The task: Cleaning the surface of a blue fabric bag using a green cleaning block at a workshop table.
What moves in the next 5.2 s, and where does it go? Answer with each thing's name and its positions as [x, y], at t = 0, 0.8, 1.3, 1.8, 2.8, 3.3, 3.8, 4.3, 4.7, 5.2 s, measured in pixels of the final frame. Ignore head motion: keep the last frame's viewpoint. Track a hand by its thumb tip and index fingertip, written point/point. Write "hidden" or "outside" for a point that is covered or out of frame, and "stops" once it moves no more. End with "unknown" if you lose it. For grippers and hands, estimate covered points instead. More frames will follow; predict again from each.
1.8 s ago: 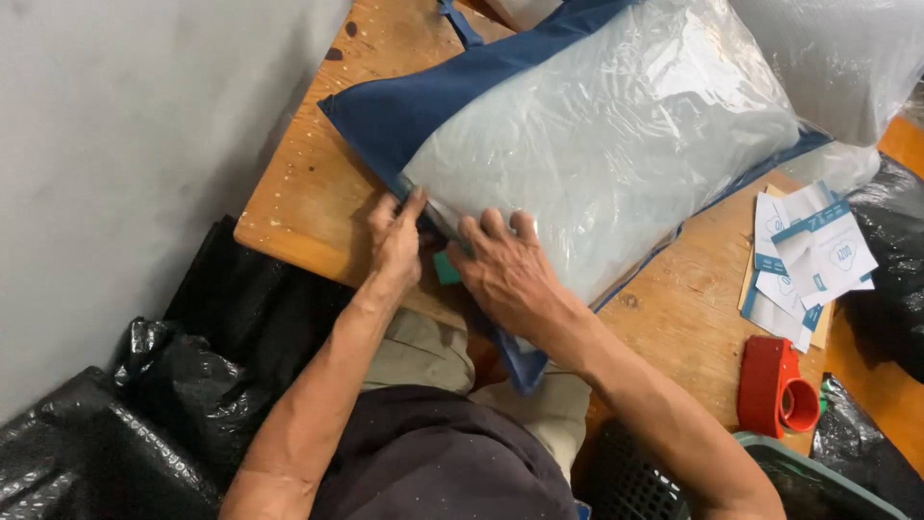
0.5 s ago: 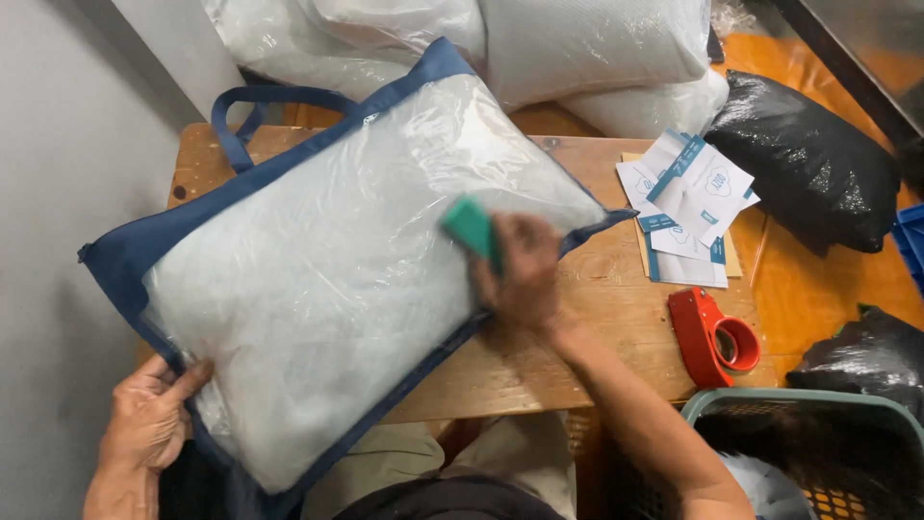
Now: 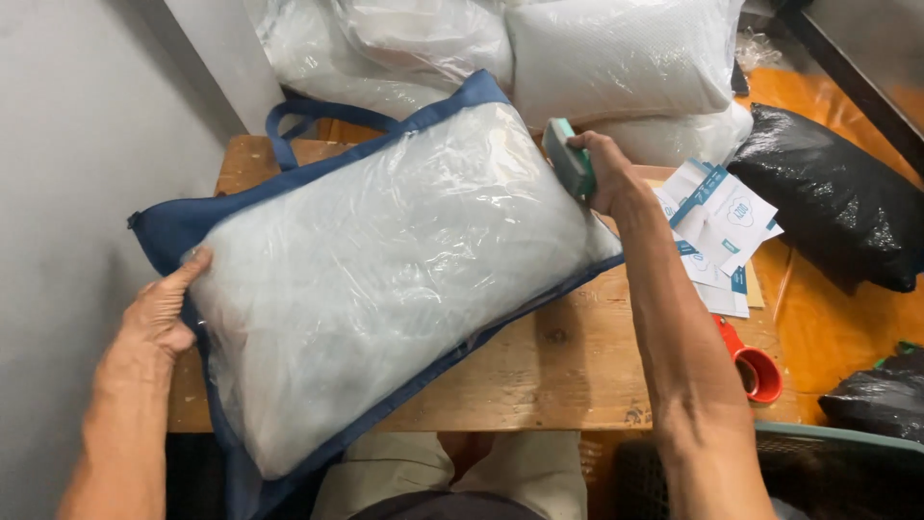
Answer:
blue fabric bag with pillow inside: [375, 274] [426, 269] [459, 265] [437, 268] [439, 279] [430, 283] [442, 285] [445, 286] [434, 287] [435, 286]
green cleaning block: [569, 159] [684, 284] [657, 264] [549, 274] [497, 108] [563, 169] [551, 101] [677, 150] [526, 162] [648, 198]
left hand: [209, 248]/[197, 266] [254, 280]/[241, 265] [287, 304]/[282, 286] [239, 304]/[203, 271] [521, 341]/[485, 257] [515, 344]/[479, 264] [526, 339]/[485, 264] [527, 333]/[491, 260] [531, 334]/[486, 260] [538, 331]/[492, 252]
right hand: [569, 138]/[556, 156] [706, 266]/[665, 255] [641, 269]/[670, 257] [540, 291]/[570, 268] [500, 111]/[503, 112] [571, 169]/[562, 160] [552, 111]/[549, 93] [668, 160]/[679, 152] [521, 186]/[510, 147] [651, 202]/[663, 188]

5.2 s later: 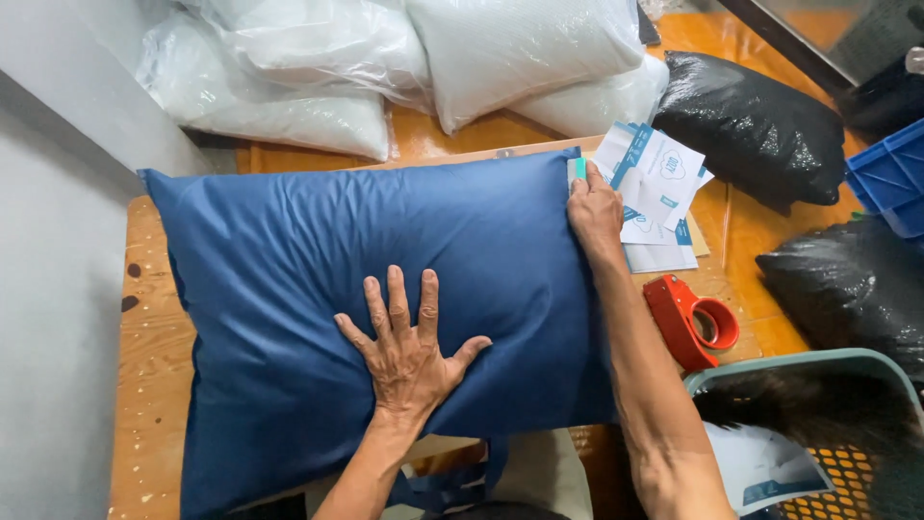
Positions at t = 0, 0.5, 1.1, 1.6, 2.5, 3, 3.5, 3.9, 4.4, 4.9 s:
blue fabric bag with pillow inside: [383, 315] [387, 317] [392, 311] [394, 315] [395, 308] [394, 310] [394, 307] [398, 309] [386, 285] [391, 287]
green cleaning block: [577, 175] [494, 115] [555, 132] [578, 136] [581, 203] [473, 214] [550, 214] [536, 242] [577, 217] [404, 246]
left hand: [492, 340]/[427, 272] [430, 303]/[397, 231] [432, 307]/[397, 240] [429, 302]/[390, 236] [424, 295]/[391, 232] [413, 292]/[376, 231] [401, 283]/[378, 226] [395, 284]/[374, 226] [389, 237]/[363, 194] [367, 259]/[350, 199]
right hand: [581, 179]/[591, 162] [490, 131]/[495, 105] [552, 141]/[562, 131] [577, 157]/[594, 125] [583, 208]/[590, 194] [462, 244]/[464, 205] [540, 233]/[556, 194] [522, 268]/[532, 228] [577, 221]/[590, 202] [408, 281]/[384, 241]

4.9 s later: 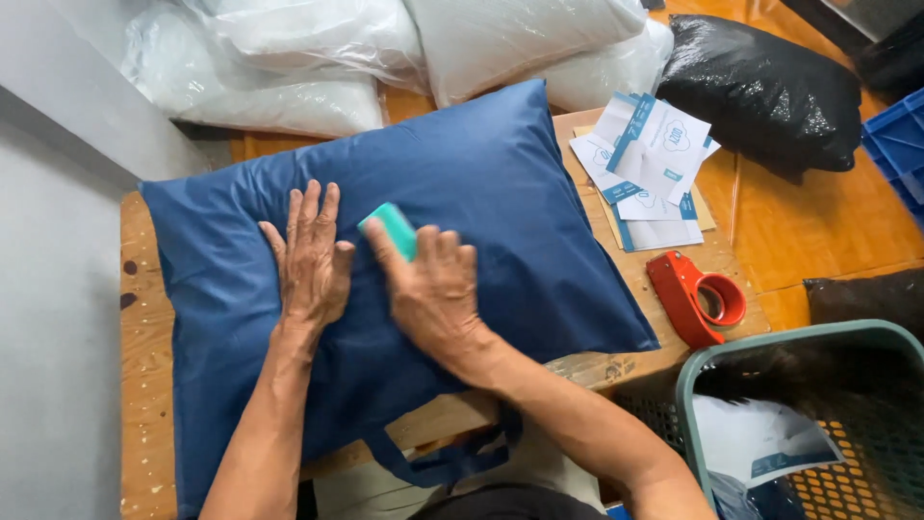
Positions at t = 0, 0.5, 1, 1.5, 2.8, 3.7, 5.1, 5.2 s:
green cleaning block: [390, 233] [597, 194] [464, 225] [572, 194] [443, 315] [626, 293] [567, 317] [467, 344]
left hand: [352, 247]/[334, 185] [370, 238]/[339, 188] [360, 231]/[339, 188] [362, 225]/[343, 184] [401, 310]/[366, 236] [419, 339]/[370, 238] [438, 381]/[397, 306] [436, 402]/[426, 385]
right hand: [396, 268]/[368, 228] [592, 207]/[609, 178] [464, 253]/[441, 216] [559, 219]/[576, 167] [446, 340]/[416, 322] [617, 308]/[651, 272] [552, 330]/[600, 289] [466, 369]/[494, 322]

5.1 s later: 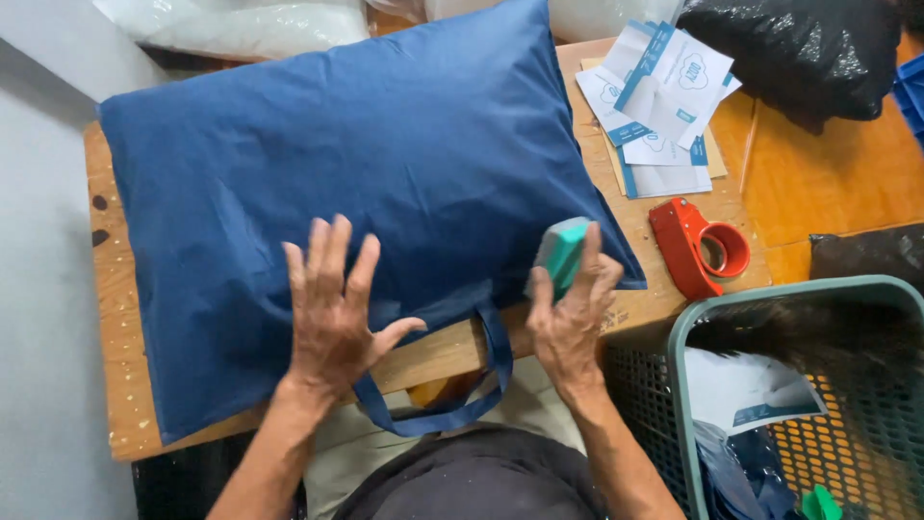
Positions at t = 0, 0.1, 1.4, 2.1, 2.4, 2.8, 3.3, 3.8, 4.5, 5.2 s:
blue fabric bag with pillow inside: [346, 195] [363, 196] [352, 210] [353, 200] [371, 201] [365, 208] [367, 203] [318, 215] [333, 205] [317, 207]
green cleaning block: [562, 256] [453, 281] [629, 259] [582, 309] [600, 334] [565, 213] [555, 151] [345, 187] [173, 142] [376, 177]
left hand: [424, 320]/[378, 238] [422, 341]/[412, 324] [387, 345]/[381, 348] [374, 338]/[365, 346] [401, 322]/[361, 275] [476, 227]/[451, 127] [428, 185]/[385, 107] [346, 141]/[287, 105] [207, 154]/[147, 123] [394, 195]/[395, 152]
right hand: [545, 269]/[599, 225] [452, 308]/[482, 257] [608, 264]/[669, 248] [574, 331]/[595, 287] [596, 349]/[613, 294] [562, 227]/[581, 187] [544, 167]/[573, 125] [398, 188]/[379, 132] [405, 106]/[403, 70] [425, 109]/[414, 78]

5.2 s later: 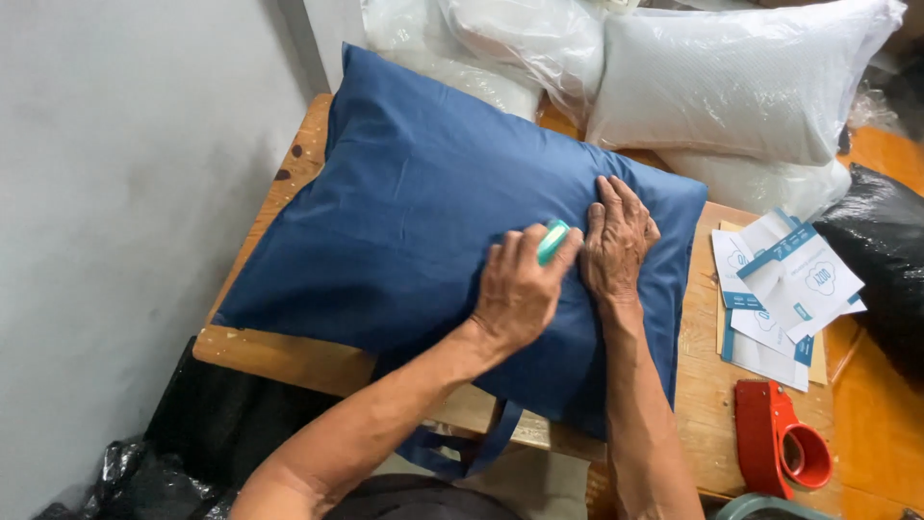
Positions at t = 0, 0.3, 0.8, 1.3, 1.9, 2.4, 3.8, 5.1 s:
blue fabric bag with pillow inside: [469, 238] [481, 253] [474, 238] [485, 244] [482, 248] [474, 244] [487, 249] [474, 248]
green cleaning block: [552, 243] [330, 173] [555, 285] [277, 212] [392, 246] [501, 313] [214, 260] [588, 184]
left hand: [556, 263]/[581, 232] [337, 185]/[327, 151] [555, 308]/[577, 280] [286, 218]/[264, 195] [402, 262]/[391, 231] [506, 340]/[506, 311] [224, 276]/[203, 266] [586, 204]/[592, 198]
right hand: [597, 206]/[600, 179] [586, 203]/[592, 177] [594, 208]/[598, 181] [586, 202]/[592, 180] [591, 209]/[595, 184] [589, 211]/[594, 185] [591, 213]/[593, 189] [586, 230]/[596, 201]

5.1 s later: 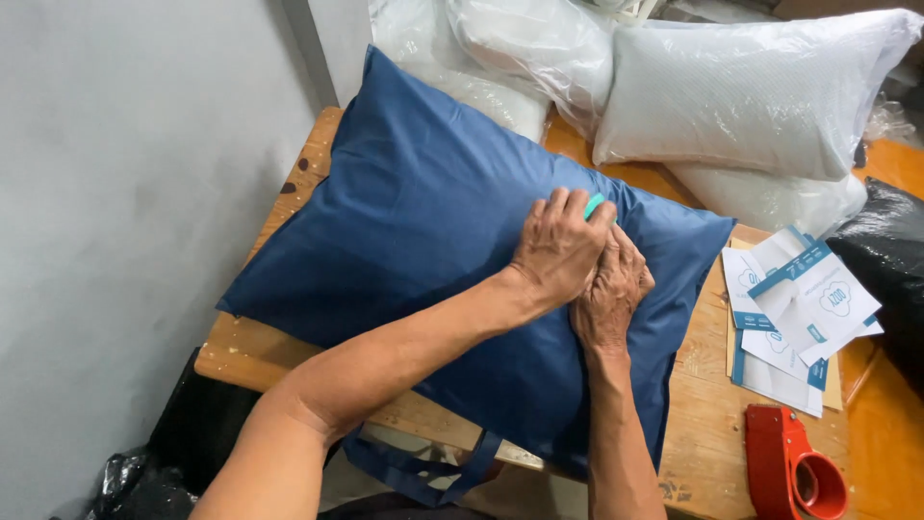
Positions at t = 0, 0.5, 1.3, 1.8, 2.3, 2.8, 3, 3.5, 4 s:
blue fabric bag with pillow inside: [476, 267] [491, 278] [491, 275] [477, 265] [482, 282] [477, 276] [476, 287] [523, 295] [524, 293]
green cleaning block: [593, 207] [346, 107] [387, 83] [370, 77] [354, 71] [341, 164] [308, 257] [356, 350] [394, 399]
left hand: [592, 226]/[597, 221] [349, 121]/[331, 108] [382, 95]/[371, 77] [593, 192]/[595, 161] [354, 82]/[339, 74] [340, 180]/[338, 142] [302, 265]/[303, 228] [381, 357]/[355, 323] [386, 429]/[360, 354]
right hand: [591, 252]/[601, 223] [591, 252]/[597, 223] [589, 252]/[597, 224] [591, 257]/[599, 229] [587, 258]/[592, 227] [589, 252]/[593, 224] [594, 249]/[593, 221] [367, 369]/[335, 312] [421, 405]/[405, 380]

